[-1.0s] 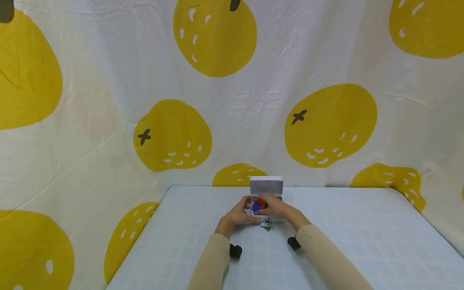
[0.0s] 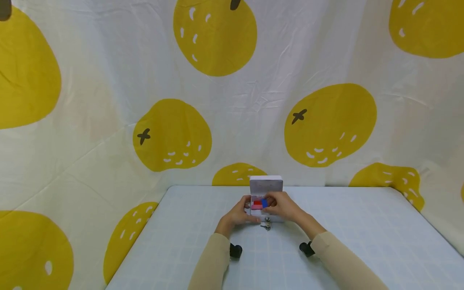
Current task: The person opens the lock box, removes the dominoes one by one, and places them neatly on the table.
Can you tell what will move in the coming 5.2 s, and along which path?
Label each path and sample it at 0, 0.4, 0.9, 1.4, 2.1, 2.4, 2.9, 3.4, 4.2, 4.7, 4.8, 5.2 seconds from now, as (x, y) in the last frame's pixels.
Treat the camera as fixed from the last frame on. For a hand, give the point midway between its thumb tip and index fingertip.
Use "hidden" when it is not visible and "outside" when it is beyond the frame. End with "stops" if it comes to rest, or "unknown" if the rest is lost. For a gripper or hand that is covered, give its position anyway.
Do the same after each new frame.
blue domino: (265, 203) (271, 201) (279, 201) (285, 203) (292, 205) (292, 207) stops
right hand: (263, 208) (271, 205) (279, 205) (285, 207) (291, 209) (292, 211) (291, 211) (291, 212) (291, 211) (292, 211) (292, 210) (285, 210)

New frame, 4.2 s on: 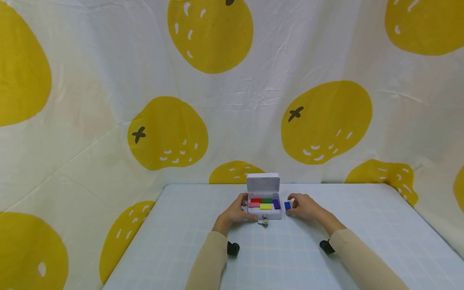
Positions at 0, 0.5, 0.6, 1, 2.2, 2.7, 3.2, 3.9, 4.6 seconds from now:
right hand: (288, 208) (289, 208) (288, 208) (282, 208) (264, 206) (264, 207) stops

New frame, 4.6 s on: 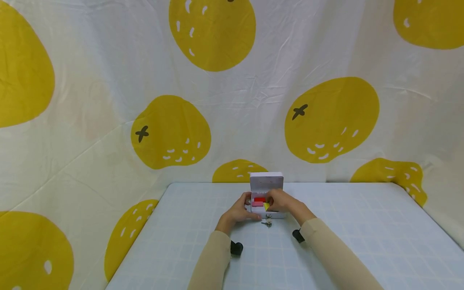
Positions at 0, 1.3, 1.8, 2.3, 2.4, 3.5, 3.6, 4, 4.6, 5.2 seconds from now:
yellow domino: (267, 206) (267, 205) (267, 203) (268, 200) (269, 200) (284, 200) (286, 200) (294, 201) (299, 205) (299, 205)
right hand: (266, 210) (265, 208) (264, 206) (266, 204) (267, 204) (283, 204) (285, 204) (292, 206) (299, 209) (298, 209)

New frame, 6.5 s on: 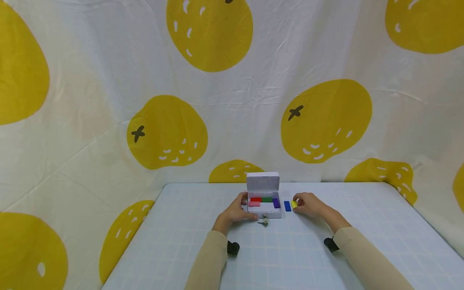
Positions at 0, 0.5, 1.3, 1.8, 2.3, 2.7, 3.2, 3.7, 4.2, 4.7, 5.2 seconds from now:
right hand: (294, 208) (295, 206) (287, 204) (277, 205) (266, 206) (260, 207) (257, 207) (257, 208) (256, 208) stops

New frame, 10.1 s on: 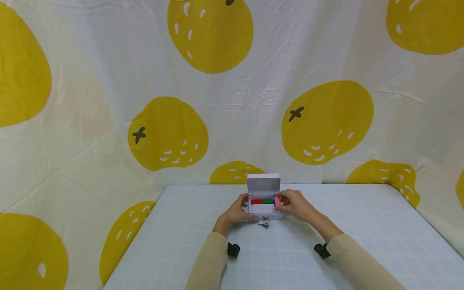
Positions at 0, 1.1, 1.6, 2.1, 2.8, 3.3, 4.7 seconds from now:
pink domino: (278, 201) (295, 204) (302, 205) stops
right hand: (276, 206) (295, 208) (302, 209) (303, 210) (303, 210) (303, 210) (293, 210)

